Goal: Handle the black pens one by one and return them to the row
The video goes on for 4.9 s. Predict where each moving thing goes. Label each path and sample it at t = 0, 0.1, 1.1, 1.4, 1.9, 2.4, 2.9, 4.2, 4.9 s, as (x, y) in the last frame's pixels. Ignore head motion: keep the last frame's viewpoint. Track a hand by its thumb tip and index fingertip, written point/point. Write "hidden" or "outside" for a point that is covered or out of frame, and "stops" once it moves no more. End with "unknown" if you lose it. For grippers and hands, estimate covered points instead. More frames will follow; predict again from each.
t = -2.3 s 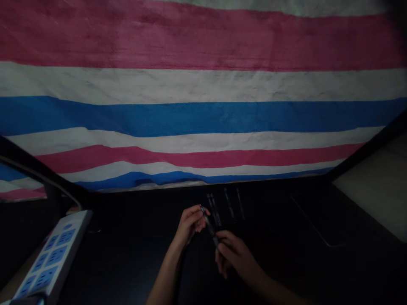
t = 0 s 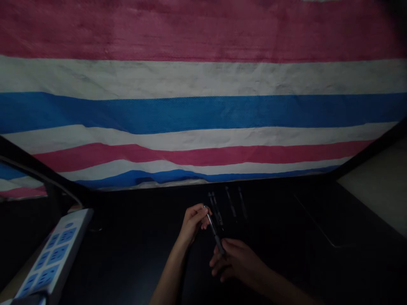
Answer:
left hand: (209, 207)/(212, 215) (209, 207)/(211, 214) (208, 205)/(210, 213) (199, 200)/(202, 206) (193, 197)/(197, 204) (210, 211)/(211, 216) (208, 209)/(210, 214) (207, 208)/(209, 213) (205, 211)/(209, 215)
right hand: (222, 237)/(216, 251) (220, 242)/(217, 248) (216, 253)/(220, 252) (216, 259)/(218, 256) (216, 263)/(221, 257) (218, 247)/(222, 253) (221, 239)/(220, 249) (217, 247)/(216, 254) (224, 240)/(217, 257)

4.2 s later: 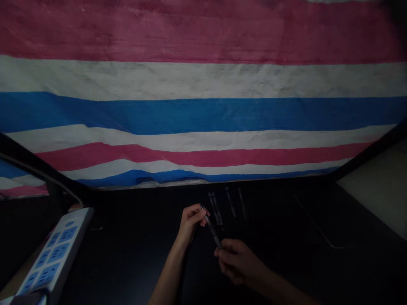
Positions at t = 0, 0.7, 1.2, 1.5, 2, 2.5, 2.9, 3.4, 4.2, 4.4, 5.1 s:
black pen: (212, 229) (213, 229) (213, 220) (212, 220) (211, 217) (210, 217) (211, 215) stops
black pen: (231, 204) (231, 204) (231, 204) (231, 204) (231, 204) (231, 204) (231, 204) (231, 204) (224, 224) (219, 232) (210, 232)
left hand: (207, 210)/(209, 215) (205, 213)/(208, 216) (212, 210)/(208, 196) (212, 209)/(207, 195) (210, 207)/(205, 196) (209, 207)/(204, 196) (207, 205)/(201, 191) (202, 204)/(199, 195) (207, 208)/(209, 218) stops
right hand: (216, 249)/(215, 255) (224, 242)/(216, 258) (223, 234)/(218, 239) (224, 235)/(217, 241) (224, 236)/(218, 242) (225, 237)/(219, 244) (225, 237)/(220, 246) (233, 234)/(222, 219) (239, 240)/(236, 243) (231, 243)/(234, 252) (219, 250)/(223, 248)

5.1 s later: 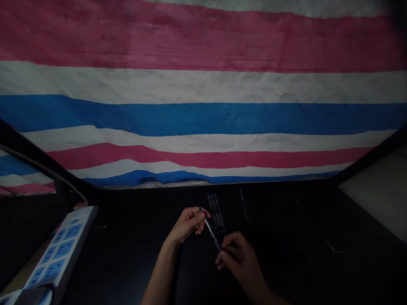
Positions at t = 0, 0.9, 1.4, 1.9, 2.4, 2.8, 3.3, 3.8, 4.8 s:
black pen: (212, 231) (214, 235) (212, 234) (211, 232) (211, 231) (211, 236) (210, 244) (211, 237) (210, 232)
left hand: (206, 212)/(209, 216) (209, 214)/(211, 222) (207, 208)/(210, 219) (207, 207)/(209, 218) (205, 207)/(208, 217) (204, 205)/(207, 215) (192, 198)/(196, 207) (207, 215)/(209, 222) (205, 212)/(207, 218)
right hand: (220, 249)/(224, 248) (214, 255)/(225, 262) (219, 246)/(216, 252) (217, 249)/(215, 254) (216, 251)/(216, 255) (213, 262)/(220, 261) (214, 272)/(222, 265) (214, 263)/(223, 260) (217, 250)/(220, 254)

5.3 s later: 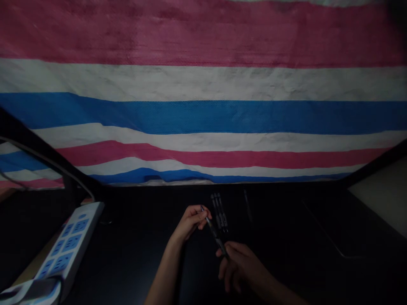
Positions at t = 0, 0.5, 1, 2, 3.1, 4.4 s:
black pen: (214, 232) (214, 231) (216, 222) (206, 214) (212, 214) (216, 212)
black pen: (248, 206) (248, 206) (248, 206) (248, 206) (248, 206) (240, 201)
left hand: (209, 211)/(211, 218) (210, 213)/(212, 219) (214, 218)/(219, 208) (204, 203)/(198, 189) (216, 219)/(211, 196) (209, 205)/(214, 207)
right hand: (224, 244)/(221, 254) (220, 251)/(220, 262) (224, 242)/(221, 251) (229, 235)/(225, 246) (235, 229)/(230, 238) (244, 218)/(246, 228)

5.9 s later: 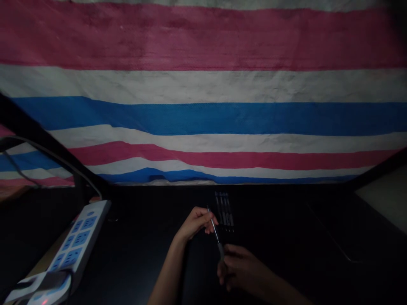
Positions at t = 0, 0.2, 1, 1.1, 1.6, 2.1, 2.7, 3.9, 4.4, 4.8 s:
black pen: (216, 235) (216, 236) (216, 234) (216, 236) (217, 245) (217, 239) (219, 236) (217, 228) (218, 231) (215, 220)
left hand: (213, 213)/(217, 224) (213, 213)/(216, 224) (213, 210)/(216, 221) (212, 209)/(215, 220) (197, 197)/(203, 207) (206, 205)/(210, 214) (216, 217)/(218, 224) (215, 216)/(214, 214) (217, 220)/(216, 217) (215, 213)/(215, 197)
right hand: (224, 254)/(220, 261) (224, 253)/(220, 264) (224, 251)/(219, 262) (222, 259)/(221, 265) (222, 272)/(223, 270) (223, 269)/(224, 268) (227, 244)/(223, 260) (225, 246)/(223, 254) (226, 248)/(224, 259) (230, 238)/(225, 242)

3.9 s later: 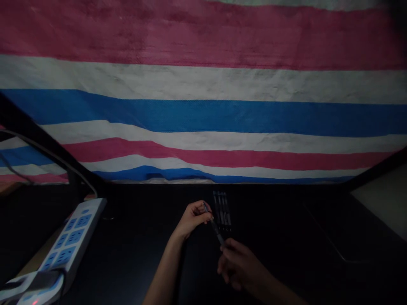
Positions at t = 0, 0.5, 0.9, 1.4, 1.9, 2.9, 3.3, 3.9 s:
black pen: (215, 227) (216, 229) (213, 219) (211, 217) (211, 215) (212, 209) stops
left hand: (213, 215)/(212, 213) (215, 219)/(214, 215) (213, 212)/(213, 196) (213, 206)/(208, 194) (211, 204)/(205, 192) (209, 203)/(205, 190) (204, 217)/(218, 211) (208, 217)/(221, 214)
right hand: (223, 245)/(220, 252) (224, 247)/(221, 257) (227, 236)/(223, 241) (227, 237)/(225, 242) (227, 239)/(224, 243) (228, 238)/(225, 242) (237, 230)/(229, 217) (237, 227)/(229, 216)

